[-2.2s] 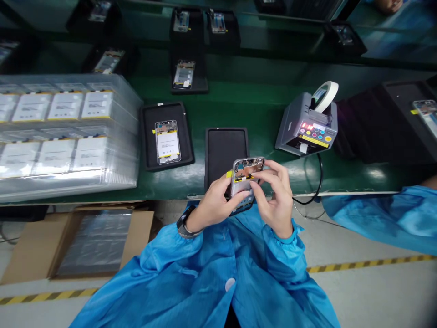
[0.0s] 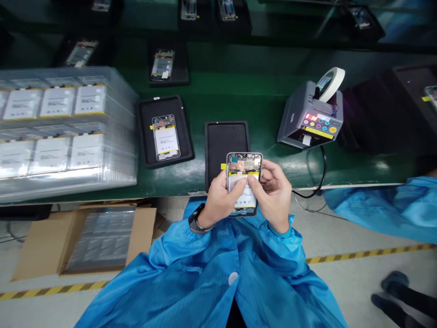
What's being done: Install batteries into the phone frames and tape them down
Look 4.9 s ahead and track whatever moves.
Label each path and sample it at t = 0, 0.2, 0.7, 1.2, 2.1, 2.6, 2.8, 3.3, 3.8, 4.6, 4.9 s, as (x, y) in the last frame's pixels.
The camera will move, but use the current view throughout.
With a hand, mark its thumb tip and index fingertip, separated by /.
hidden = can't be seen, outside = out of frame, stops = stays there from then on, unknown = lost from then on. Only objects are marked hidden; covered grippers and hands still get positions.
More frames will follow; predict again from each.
left hand: (246, 179)/(244, 172) (247, 180)/(245, 173) (246, 179)/(244, 176) (247, 181)/(244, 185) (246, 180)/(246, 185) (244, 180)/(242, 188) (246, 181)/(245, 187) (246, 182)/(249, 183) (249, 178)/(247, 181) (249, 178)/(249, 178) (245, 174)/(243, 175)
right hand: (250, 177)/(257, 163) (250, 177)/(258, 164) (250, 180)/(258, 165) (251, 176)/(253, 168) (251, 181)/(252, 173) (250, 182)/(251, 174) (252, 182)/(252, 176) (252, 185)/(253, 176) (252, 180)/(254, 175) (253, 179)/(254, 175) (245, 175)/(244, 169)

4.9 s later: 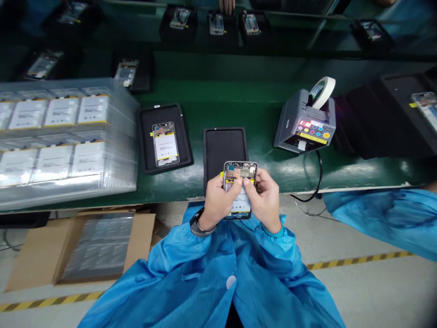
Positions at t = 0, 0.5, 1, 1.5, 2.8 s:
phone frame with battery: (239, 189) (223, 177) (225, 175) (230, 152) (239, 158)
small piece of white tape: (302, 146) (302, 146) (306, 144) (250, 172) hidden
left hand: (242, 179)/(241, 180) (228, 161)/(227, 163) (226, 169)/(226, 162) (232, 150)/(231, 142) (238, 156)/(239, 147)
right hand: (242, 180)/(242, 174) (314, 148)/(309, 154) (304, 141)/(303, 150) (256, 173)/(255, 177) (239, 173)/(245, 160)

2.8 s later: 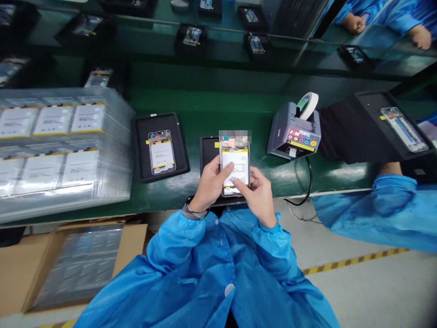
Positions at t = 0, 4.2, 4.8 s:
phone frame with battery: (235, 166) (163, 77) (163, 77)
phone frame: (404, 129) (220, 172) (220, 171)
black foam tray: (394, 127) (209, 169) (214, 164)
white battery with yellow edges: hidden (90, 172) (221, 172)
left hand: (235, 164)/(235, 155) (124, 173)/(114, 166) (220, 174)/(212, 167)
right hand: (235, 180)/(240, 167) (232, 185)/(231, 180) (234, 185)/(231, 183)

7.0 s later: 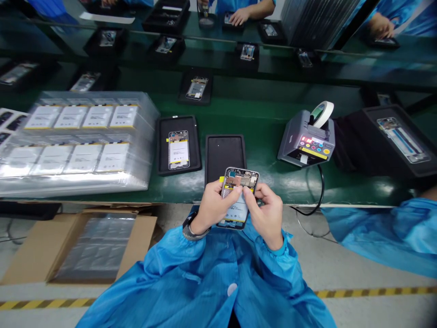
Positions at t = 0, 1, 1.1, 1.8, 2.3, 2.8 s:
phone frame: (238, 197) (219, 190) (219, 190) (218, 169) (219, 170) (222, 173)
white battery with yellow edges: (236, 205) (218, 194) (219, 194) (226, 174) (228, 174) (230, 177)
small piece of white tape: (304, 159) (304, 159) (306, 159) (245, 191) (232, 191) hidden
left hand: (242, 188)/(241, 189) (223, 175)/(221, 179) (224, 175)/(222, 178) (227, 171)/(225, 160) (231, 171)/(228, 160) (233, 175)/(232, 164)
right hand: (245, 190)/(248, 198) (312, 159)/(310, 166) (309, 158)/(307, 166) (254, 189)/(255, 192) (238, 189)/(241, 192) (234, 195)/(245, 179)

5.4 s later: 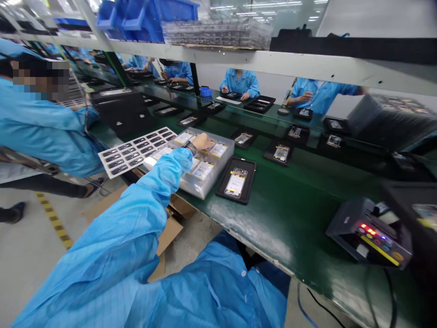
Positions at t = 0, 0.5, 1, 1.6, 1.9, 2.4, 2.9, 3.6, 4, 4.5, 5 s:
phone frame: hidden (288, 221) (275, 218) (278, 220) (281, 219) (284, 224) (290, 229) (294, 236) (295, 237) (292, 237) (290, 236)
black foam tray: hidden (297, 226) (283, 221) (291, 214) stops
white battery with yellow edges: hidden hidden hidden (273, 221) (274, 223) (276, 228) (278, 238) (280, 248) (281, 250) (279, 249) (278, 245)
left hand: (215, 134)/(208, 143) (219, 150)/(212, 148) unknown

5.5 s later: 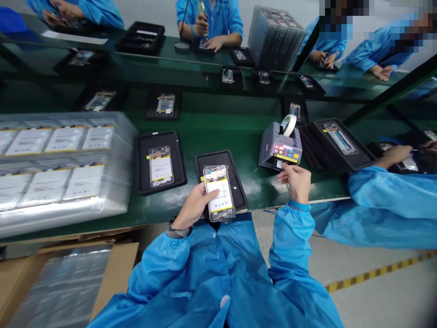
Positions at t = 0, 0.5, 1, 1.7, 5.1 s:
phone frame: (219, 192) (209, 183) (204, 182) (206, 182) (186, 105)
white battery with yellow edges: (219, 195) (216, 185) (214, 182) (216, 183) hidden
phone frame: (340, 138) (340, 138) (340, 138) (340, 138) (219, 177)
black foam tray: (342, 144) (342, 144) (342, 144) (342, 144) (219, 184)
small piece of white tape: (280, 165) (245, 187) (219, 199) hidden hidden
left hand: (221, 191)/(221, 183) (218, 181)/(217, 173) (216, 178)/(214, 170) (217, 180)/(216, 171) (121, 152)/(115, 152)
right hand: (281, 163)/(281, 170) (253, 184)/(252, 187) (225, 196)/(227, 200) (222, 198)/(231, 188) (229, 179)/(232, 180)

